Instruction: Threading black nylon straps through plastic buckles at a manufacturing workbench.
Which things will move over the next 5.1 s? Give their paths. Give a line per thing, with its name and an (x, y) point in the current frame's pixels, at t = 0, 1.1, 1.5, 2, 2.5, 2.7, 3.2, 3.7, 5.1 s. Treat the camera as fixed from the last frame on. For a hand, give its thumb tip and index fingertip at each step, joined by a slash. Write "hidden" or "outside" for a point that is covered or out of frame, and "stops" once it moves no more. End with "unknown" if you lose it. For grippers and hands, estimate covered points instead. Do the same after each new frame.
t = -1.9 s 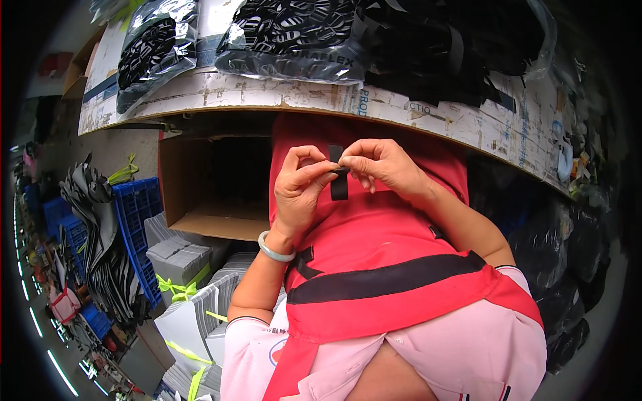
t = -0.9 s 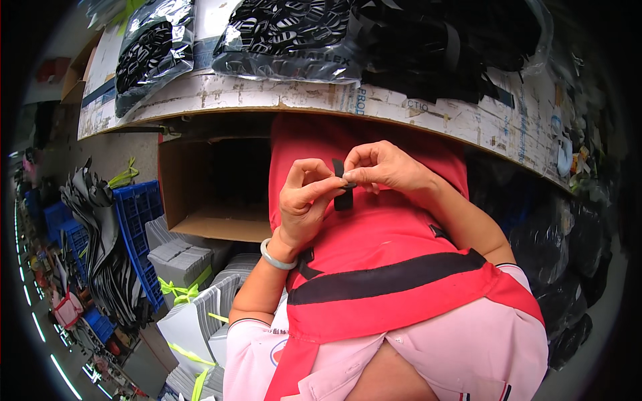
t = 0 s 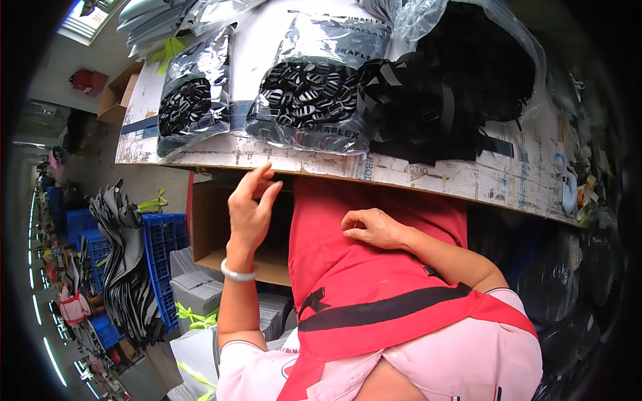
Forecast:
handful of black plastic buckles: hidden (297, 90) (346, 172) (350, 224) (346, 219) (345, 217) (338, 207) (339, 210) (336, 217)
black nylon strap: hidden hidden hidden hidden (395, 148) (391, 151) (391, 218) (392, 224) (365, 217)
left hand: (278, 186)/(269, 164) (285, 67)/(301, 71) (336, 134)/(351, 139) (353, 199)/(364, 195) (354, 199)/(360, 203) (352, 195)/(356, 196) (359, 203)/(359, 201) (359, 204)/(356, 199) (357, 213)/(357, 204)
right hand: (348, 234)/(346, 228) (354, 230)/(351, 227) (362, 178)/(360, 164) (378, 190)/(373, 199) (383, 161)/(385, 150) (384, 157)/(386, 147) (369, 196)/(372, 194) (373, 194)/(370, 209) (368, 208)/(369, 200)

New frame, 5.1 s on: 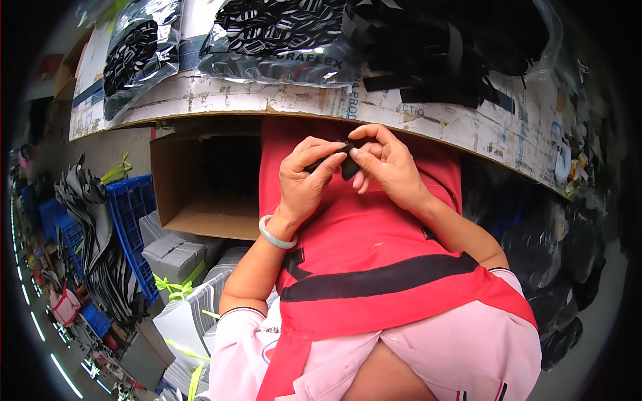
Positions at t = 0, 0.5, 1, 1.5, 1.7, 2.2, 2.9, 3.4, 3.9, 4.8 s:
handful of black plastic buckles: (314, 165) (315, 178) (264, 214) (307, 188) (307, 202) (331, 200) (324, 183) (325, 185) (313, 168) (323, 190)
black plastic buckle: (346, 147) (351, 189) (296, 207) hidden hidden hidden hidden hidden hidden hidden
black nylon strap: (350, 164) (346, 177) (298, 189) hidden hidden hidden hidden hidden hidden hidden
black plastic buckle: hidden hidden hidden (320, 170) (332, 169) (343, 169) (339, 156) (339, 150) (338, 147) (331, 144)
black nylon strap: hidden hidden hidden hidden hidden hidden hidden (391, 104) (368, 186) (332, 181)
black nylon strap: hidden hidden hidden hidden hidden hidden (388, 117) (401, 123) stops
left hand: (340, 160)/(341, 149) (341, 196)/(346, 185) (284, 209)/(287, 193) (327, 190)/(324, 155) (318, 177)/(325, 164) (342, 172)/(356, 173) (332, 159)/(338, 162) (337, 156)/(342, 159) (335, 159)/(336, 150) (329, 156)/(341, 156)
right hand: (355, 154)/(355, 144) (356, 159)/(353, 159) (335, 166)/(333, 163) (329, 175)/(322, 171) (340, 168)/(332, 163) (352, 168)/(341, 157) (392, 127)/(397, 105) (399, 111)/(401, 100) (355, 163)/(354, 170) (353, 154)/(345, 150)

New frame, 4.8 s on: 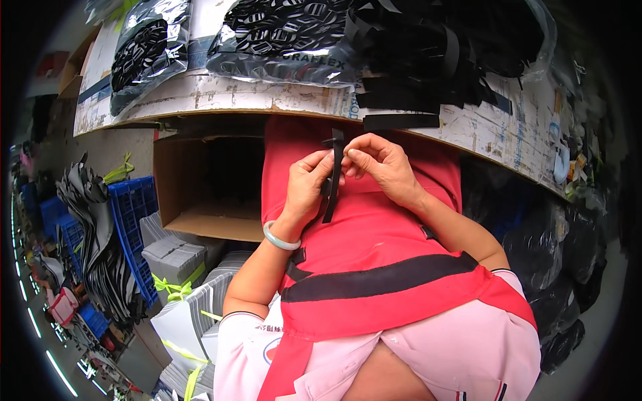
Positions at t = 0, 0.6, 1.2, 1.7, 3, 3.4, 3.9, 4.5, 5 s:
handful of black plastic buckles: (325, 187) (317, 171) (320, 180) (322, 188) (326, 186) (312, 180) hidden hidden (312, 190)
black plastic buckle: (333, 142) hidden hidden (336, 156) (337, 150) (345, 158) (353, 186) (263, 194) hidden
black nylon strap: (334, 178) (351, 200) (363, 221) (372, 204) (353, 163) (351, 174) (350, 180) (256, 183) hidden
left hand: (331, 154)/(343, 154) (336, 168)/(339, 163) (356, 136)/(356, 135) (326, 155)/(334, 153) (332, 153)/(340, 153) (340, 169)/(341, 157) (345, 192)/(350, 183) (251, 202)/(246, 184) (302, 155)/(323, 161)
right hand: (354, 152)/(347, 148) (358, 173)/(358, 171) (371, 187)/(371, 185) (361, 165)/(348, 169) (366, 163)/(364, 157) (356, 168)/(357, 154) (362, 167)/(359, 172) (321, 187)/(319, 180) (323, 191)/(328, 190)

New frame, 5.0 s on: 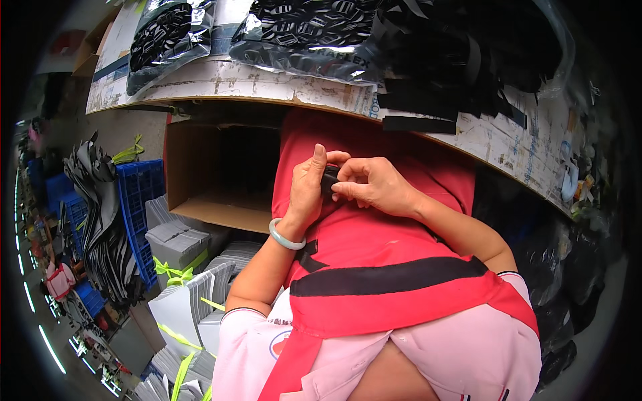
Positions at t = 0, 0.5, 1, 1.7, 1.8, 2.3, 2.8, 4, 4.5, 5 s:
handful of black plastic buckles: (327, 184) (330, 193) (337, 189) (336, 189) (332, 184) (327, 176) (340, 175) (343, 167) (341, 160) (346, 169)
black nylon strap: (419, 124) (419, 124) hidden hidden hidden (358, 135) (481, 57) hidden hidden hidden
black plastic buckle: (333, 175) (359, 209) (356, 192) (351, 171) (351, 168) (343, 162) (358, 162) (358, 134) (366, 134) (366, 135)
black nylon strap: hidden hidden hidden hidden hidden hidden hidden (381, 145) (385, 162) (374, 144)
left hand: (320, 149)/(340, 156) (343, 173)/(350, 168) (348, 170)/(355, 167) (349, 169)/(354, 162) (344, 163)/(349, 157) (335, 154)/(341, 149) (352, 156)/(357, 151) (353, 140)/(356, 137) (359, 149)/(358, 137) (355, 141)/(362, 140)
right hand: (338, 186)/(343, 186) (375, 158)/(374, 159) (358, 165)/(351, 171) (354, 172)/(350, 150) (363, 151)/(361, 132) (378, 142)/(374, 130) (486, 83)/(487, 76) (387, 150)/(380, 147) (382, 136)/(370, 143) (381, 150)/(380, 146)

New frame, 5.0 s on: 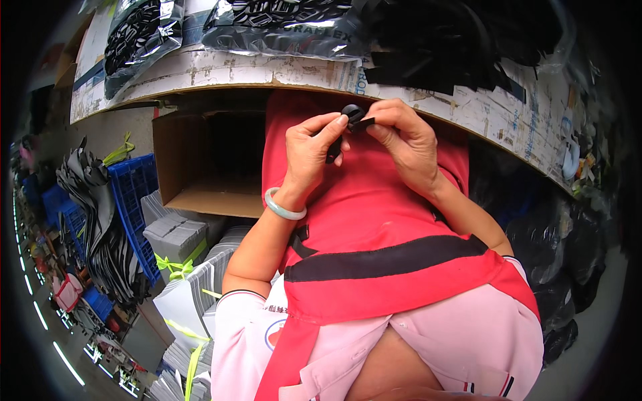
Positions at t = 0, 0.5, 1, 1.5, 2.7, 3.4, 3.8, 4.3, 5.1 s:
handful of black plastic buckles: (333, 151) (319, 144) hidden hidden (313, 166) (319, 150) (321, 153) (323, 156) hidden
black plastic buckle: (352, 113) (353, 123) (357, 160) (280, 180) hidden hidden hidden hidden hidden
black nylon strap: (361, 123) (356, 141) (355, 149) (278, 161) hidden hidden hidden hidden hidden
black plastic buckle: hidden hidden hidden hidden (328, 131) (346, 127) (352, 132) (341, 123) (353, 161)
black nylon strap: hidden hidden hidden hidden hidden (382, 167) (376, 159) (352, 144) (351, 150)
left hand: (341, 121)/(349, 119) (343, 136)/(344, 123) (341, 163)/(349, 156) (267, 186)/(265, 166) (323, 137)/(329, 138) (343, 143)/(341, 134) (346, 144)/(344, 133) (336, 128)/(340, 124) (343, 166)/(350, 157)
right hand: (369, 130)/(367, 125) (361, 137)/(367, 146) (369, 130)/(364, 129) (336, 157)/(333, 144) (425, 70)/(422, 61) (363, 134)/(362, 144) (362, 125)/(354, 124) (362, 144)/(363, 136) (363, 133)/(362, 132)

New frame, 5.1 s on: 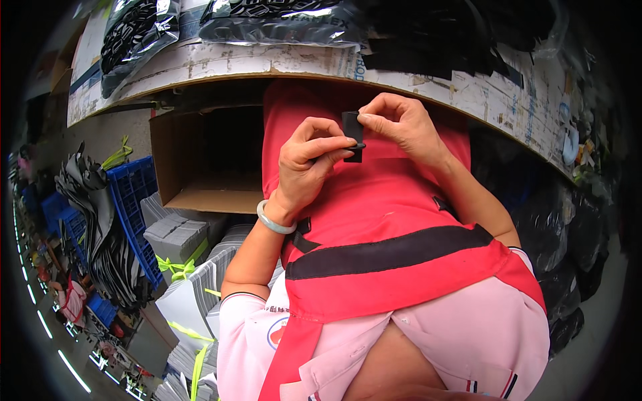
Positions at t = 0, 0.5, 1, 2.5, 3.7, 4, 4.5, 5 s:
handful of black plastic buckles: hidden hidden (287, 169) (321, 158) (308, 158) (310, 162) (311, 166) (309, 169)
black plastic buckle: (355, 146) (322, 179) hidden hidden hidden hidden hidden hidden
black nylon strap: (352, 135) (328, 162) hidden hidden hidden hidden hidden hidden
black plastic buckle: hidden hidden (286, 141) (336, 127) (345, 146) (347, 151) (348, 159) (346, 165)
black nylon strap: hidden hidden (408, 76) (369, 149) (344, 141) (346, 145) (345, 153) (345, 159)
left hand: (345, 152)/(352, 142) (311, 184)/(316, 174) (287, 140)/(286, 123) (323, 119)/(334, 120) (338, 151)/(341, 141) (340, 156)/(342, 147) (338, 161)/(342, 154) (338, 167)/(341, 161)
right hand: (364, 117)/(362, 118) (354, 126)/(359, 114) (405, 86)/(404, 77) (344, 126)/(337, 124) (353, 126)/(353, 131) (355, 121)/(355, 119) (351, 138)/(344, 121) (348, 145)/(341, 128)

